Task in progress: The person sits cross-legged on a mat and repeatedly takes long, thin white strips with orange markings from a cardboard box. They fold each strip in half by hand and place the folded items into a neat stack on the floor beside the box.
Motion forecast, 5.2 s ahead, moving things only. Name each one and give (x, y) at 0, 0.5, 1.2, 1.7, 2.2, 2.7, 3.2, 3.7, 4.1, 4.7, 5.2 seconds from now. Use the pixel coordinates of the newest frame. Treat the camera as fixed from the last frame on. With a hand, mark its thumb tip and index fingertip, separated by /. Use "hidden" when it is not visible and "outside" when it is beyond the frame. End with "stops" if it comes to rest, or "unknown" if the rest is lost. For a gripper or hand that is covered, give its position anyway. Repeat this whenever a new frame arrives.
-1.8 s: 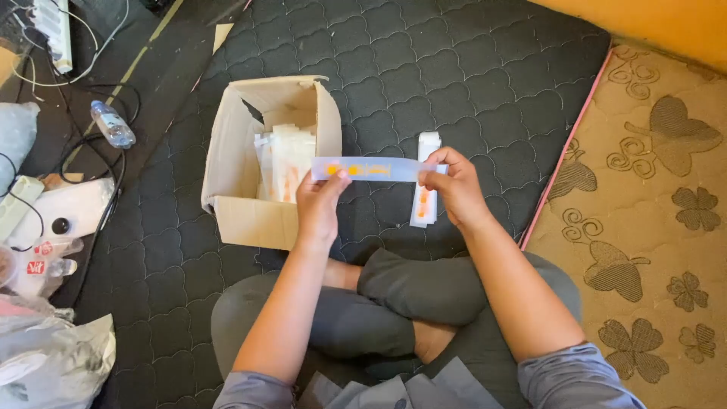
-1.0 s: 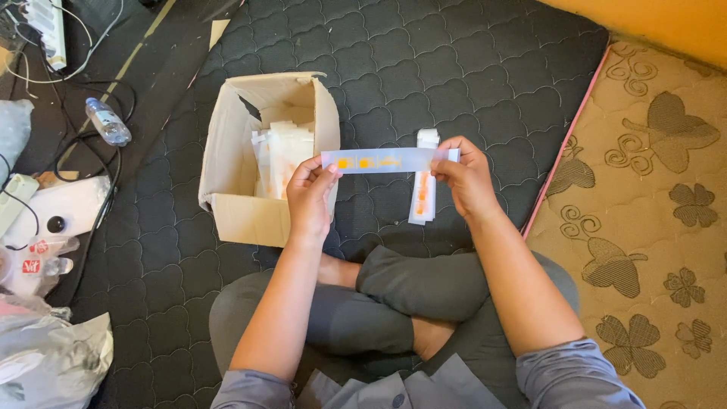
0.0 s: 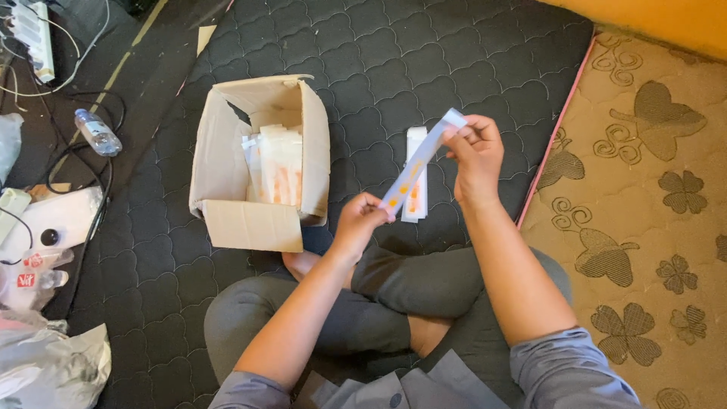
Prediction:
translucent white strip with orange markings: (420, 162) (405, 165) (381, 164) (406, 170) (402, 171) (394, 170) (404, 172) (408, 171) (410, 169) (418, 164) (414, 175)
left hand: (391, 214)/(388, 206) (402, 220)/(403, 213) (390, 204)/(389, 195) (409, 226)/(408, 217) (409, 209)/(406, 201) (394, 166)/(394, 170) (406, 222)/(404, 219) (410, 228)/(407, 223) (412, 226)/(409, 221) (408, 213)/(404, 205) (410, 216)/(403, 207)
right hand: (446, 133)/(462, 120) (409, 154)/(414, 131) (388, 184)/(386, 161) (413, 144)/(416, 138) (408, 148)/(409, 141) (403, 153)/(404, 147) (413, 143)/(415, 139) (418, 141)/(419, 135) (420, 138)/(423, 134) (431, 138)/(432, 131) (422, 156)/(425, 146)

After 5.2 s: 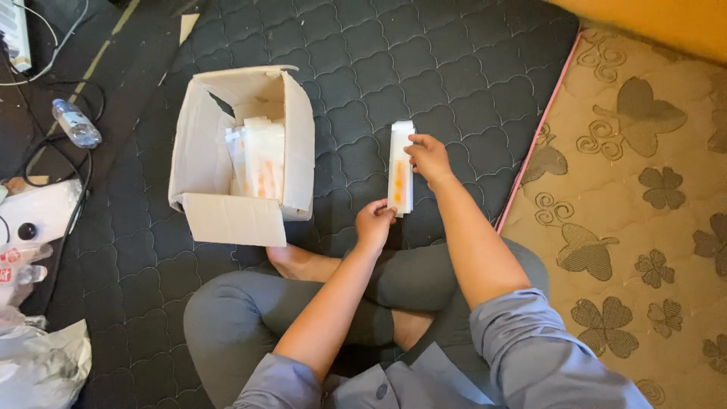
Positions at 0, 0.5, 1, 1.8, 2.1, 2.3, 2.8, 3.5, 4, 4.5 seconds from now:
translucent white strip with orange markings: hidden hidden hidden hidden hidden hidden (278, 159) (244, 136) (268, 112) (383, 166)
left hand: (395, 209)/(389, 201) (314, 190)/(309, 174) (225, 149)/(222, 141) (271, 198)/(267, 194) (284, 197)/(277, 195) (285, 198)/(279, 199) (271, 194)/(271, 194) (253, 171)/(260, 173) (252, 154)/(258, 153) (355, 206)/(357, 195)
right hand: (407, 149)/(410, 140) (405, 149)/(406, 141) (381, 159)/(376, 147) (282, 132)/(280, 133) (289, 142)/(285, 133) (289, 141)/(282, 130) (280, 134)/(275, 141) (251, 111)/(236, 100) (290, 93)/(288, 81) (412, 135)/(421, 123)

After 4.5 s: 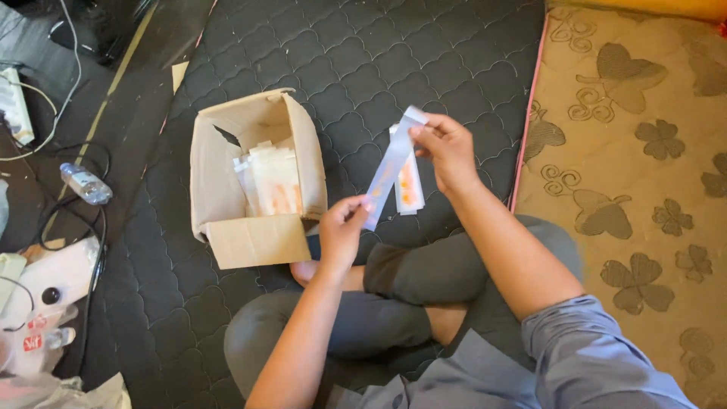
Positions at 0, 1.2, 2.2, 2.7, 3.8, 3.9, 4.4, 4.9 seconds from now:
left hand: (371, 208)/(371, 198) (384, 148)/(379, 149) (411, 214)/(404, 208) (397, 209)/(392, 202) (408, 223)/(404, 216) (408, 225)/(403, 218) (410, 227)/(405, 220) (366, 208)/(365, 201)
right hand: (413, 132)/(418, 120) (399, 138)/(395, 135) (407, 127)/(405, 125) (401, 145)/(395, 131) (402, 152)/(399, 139) (403, 145)/(403, 136) (404, 139)/(405, 135) (418, 125)/(419, 123)

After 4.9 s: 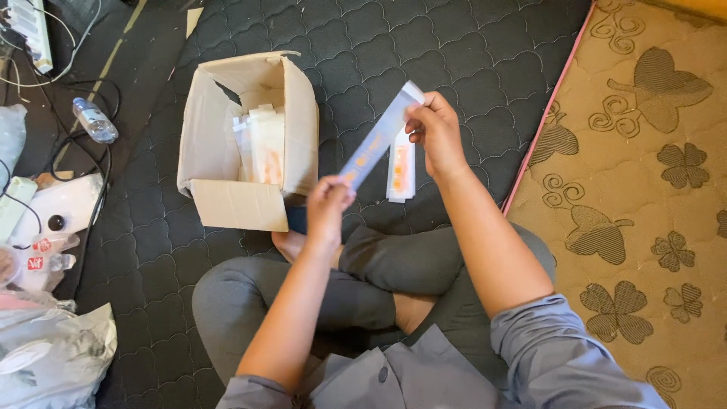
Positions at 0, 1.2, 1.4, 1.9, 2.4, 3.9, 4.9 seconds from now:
translucent white strip with orange markings: (378, 139) (350, 119) (344, 121) (346, 122) (380, 141) (346, 123) (350, 131)
left hand: (347, 187)/(348, 180) (357, 125)/(352, 124) (310, 128)/(304, 126) (293, 139)/(293, 135) (334, 153)/(334, 146) (291, 138)/(290, 133) (280, 145)/(289, 136)
right hand: (410, 110)/(411, 108) (396, 126)/(398, 120) (396, 127)/(399, 120) (406, 114)/(403, 112) (351, 156)/(354, 149) (399, 120)/(403, 117) (418, 115)/(408, 110)

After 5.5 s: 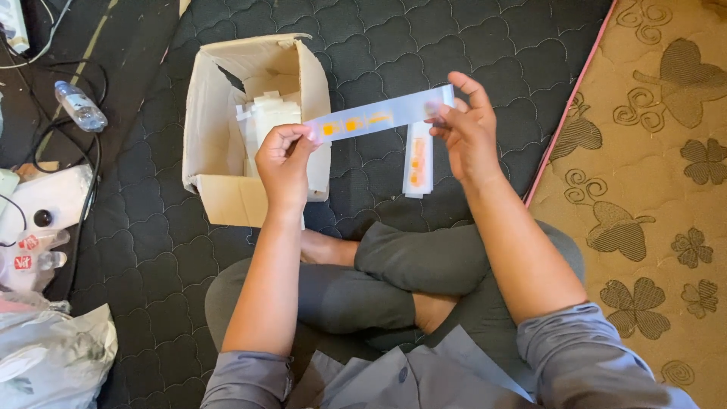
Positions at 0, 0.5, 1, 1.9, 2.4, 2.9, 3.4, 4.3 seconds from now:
translucent white strip with orange markings: (381, 115) (409, 133) (413, 134) (364, 123) (341, 151) (354, 130) (363, 124) (366, 121)
left hand: (313, 134)/(310, 132) (348, 151)/(345, 152) (348, 150)/(347, 151) (307, 132)/(298, 115) (372, 154)/(360, 148) (327, 135)/(321, 133) (309, 130)/(302, 128) (307, 130)/(302, 128)
right hand: (441, 107)/(451, 78) (380, 152)/(385, 136) (385, 146)/(392, 140) (409, 125)/(416, 118) (381, 151)/(389, 144) (400, 135)/(407, 127) (406, 129)/(415, 121) (410, 126)/(419, 120)

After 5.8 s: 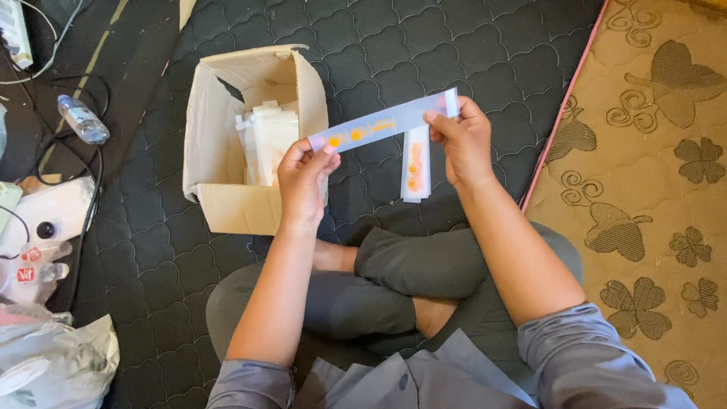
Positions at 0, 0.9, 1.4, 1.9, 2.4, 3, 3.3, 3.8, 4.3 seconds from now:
translucent white strip with orange markings: (384, 123) (413, 146) (377, 121) (401, 140) (392, 140) (404, 146) (416, 133) (417, 148) (416, 150)
left hand: (331, 148)/(323, 143) (419, 204)/(419, 194) (389, 177)/(374, 156) (410, 198)/(399, 183) (386, 160)/(384, 155) (404, 174)/(399, 174) (408, 182)/(404, 181) (408, 192)/(401, 188) (406, 190)/(401, 188)
right hand: (427, 116)/(438, 108) (425, 112)/(430, 97) (383, 172)/(377, 130) (409, 137)/(407, 122) (401, 134)/(400, 132) (413, 121)/(410, 119) (427, 110)/(427, 109) (427, 131)/(428, 125) (425, 137)/(425, 133)

